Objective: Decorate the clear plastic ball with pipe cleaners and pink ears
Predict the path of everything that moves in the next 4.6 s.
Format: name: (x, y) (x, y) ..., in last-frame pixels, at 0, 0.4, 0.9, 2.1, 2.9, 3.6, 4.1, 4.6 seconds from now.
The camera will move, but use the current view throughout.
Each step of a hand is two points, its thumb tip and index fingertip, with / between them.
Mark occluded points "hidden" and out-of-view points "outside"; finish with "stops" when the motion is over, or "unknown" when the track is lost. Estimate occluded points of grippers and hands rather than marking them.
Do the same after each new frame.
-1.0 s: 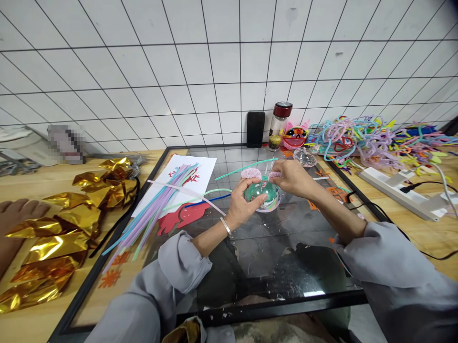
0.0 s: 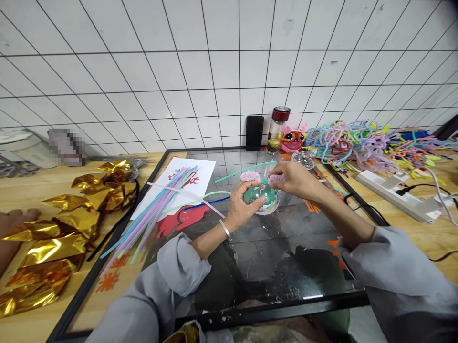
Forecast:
right hand: (272, 183)/(269, 182) (269, 182)/(265, 178) (264, 179)/(261, 181) (265, 180)/(261, 182) (267, 177)/(261, 178) (264, 179)/(260, 180) (264, 180)/(260, 180) (265, 177)/(262, 175)

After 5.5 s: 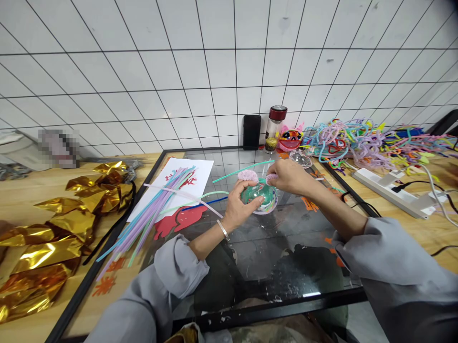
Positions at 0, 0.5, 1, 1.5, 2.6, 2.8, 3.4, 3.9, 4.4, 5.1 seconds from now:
left hand: (262, 197)/(257, 185) (262, 197)/(256, 186) (262, 197)/(257, 185) (262, 197)/(256, 186) (263, 198)/(243, 185) (263, 198)/(244, 185) (257, 187)/(249, 174) (262, 188)/(250, 174) (261, 188)/(250, 173) (252, 176)/(251, 178)
right hand: (271, 179)/(269, 180) (270, 180)/(268, 181) (270, 180)/(269, 182) (273, 179)/(267, 175) (260, 178)/(259, 181) (260, 179)/(260, 181) (260, 177)/(260, 180) (263, 179)/(258, 179) stops

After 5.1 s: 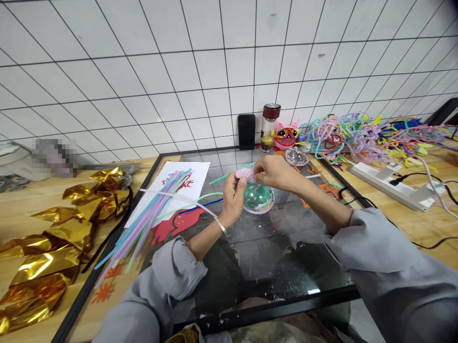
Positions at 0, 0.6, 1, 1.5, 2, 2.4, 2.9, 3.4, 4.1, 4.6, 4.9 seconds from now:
yellow hot glue gun: hidden (298, 183) (295, 182) (322, 166) (290, 171) (288, 172) (288, 172) (288, 172) (293, 172) (303, 174) (291, 182)
right hand: (259, 175)/(254, 178) (304, 171)/(305, 170) (292, 187)/(303, 188) (312, 177)/(319, 176) (293, 181)/(295, 182) (292, 182)/(293, 183) (292, 183)/(293, 185) (293, 183)/(294, 185) (295, 183)/(302, 188) (299, 183)/(304, 187) (290, 189)/(296, 190)

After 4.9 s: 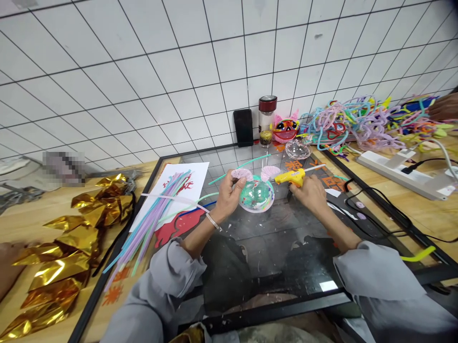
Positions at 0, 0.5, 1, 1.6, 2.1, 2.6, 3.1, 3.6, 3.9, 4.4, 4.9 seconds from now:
right hand: (292, 184)/(299, 185) (271, 183)/(272, 180) (257, 188)/(263, 185) (254, 188)/(260, 184) (254, 189)/(260, 185) (254, 189)/(259, 185) (255, 189)/(259, 183) (262, 186)/(267, 178) (263, 179)/(261, 170) (235, 169)/(233, 175) (245, 167)/(239, 161)

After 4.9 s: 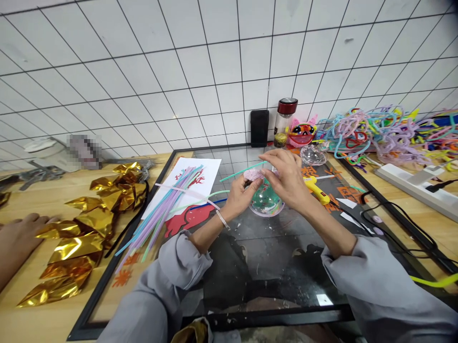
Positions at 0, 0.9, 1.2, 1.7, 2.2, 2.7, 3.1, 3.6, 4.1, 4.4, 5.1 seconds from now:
left hand: (263, 180)/(261, 180) (265, 183)/(263, 178) (268, 191)/(253, 172) (266, 195)/(250, 177) (266, 197)/(261, 182) (267, 197)/(261, 181) stops
right hand: (262, 168)/(255, 161) (264, 174)/(261, 179) (265, 175)/(262, 179) (266, 175)/(262, 180) (266, 175)/(262, 179) (266, 175)/(263, 178) (267, 175)/(262, 174) (269, 181)/(266, 184) (269, 182)/(267, 187) (268, 181)/(263, 182) (266, 179)/(264, 178)

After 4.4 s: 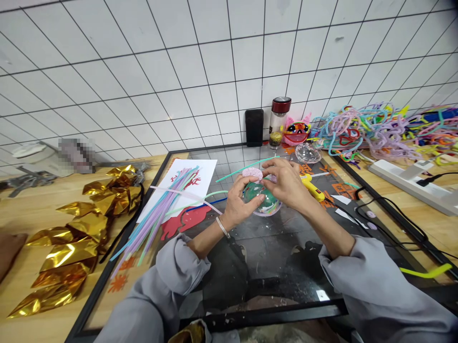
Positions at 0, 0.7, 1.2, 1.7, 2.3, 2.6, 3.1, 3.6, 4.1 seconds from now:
left hand: (264, 196)/(258, 180) (264, 196)/(260, 182) (264, 196)/(249, 187) (262, 191)/(246, 180) (258, 179)/(258, 176) (258, 179)/(259, 177) (258, 181)/(259, 178) (257, 185)/(255, 183) (258, 186)/(255, 184)
right hand: (263, 180)/(259, 181) (262, 179)/(260, 178) (263, 177)/(262, 181) (263, 178)/(262, 181) (262, 178)/(261, 182) (268, 174)/(271, 160) (263, 197)/(268, 186) (260, 201)/(265, 187) (260, 201)/(265, 189)

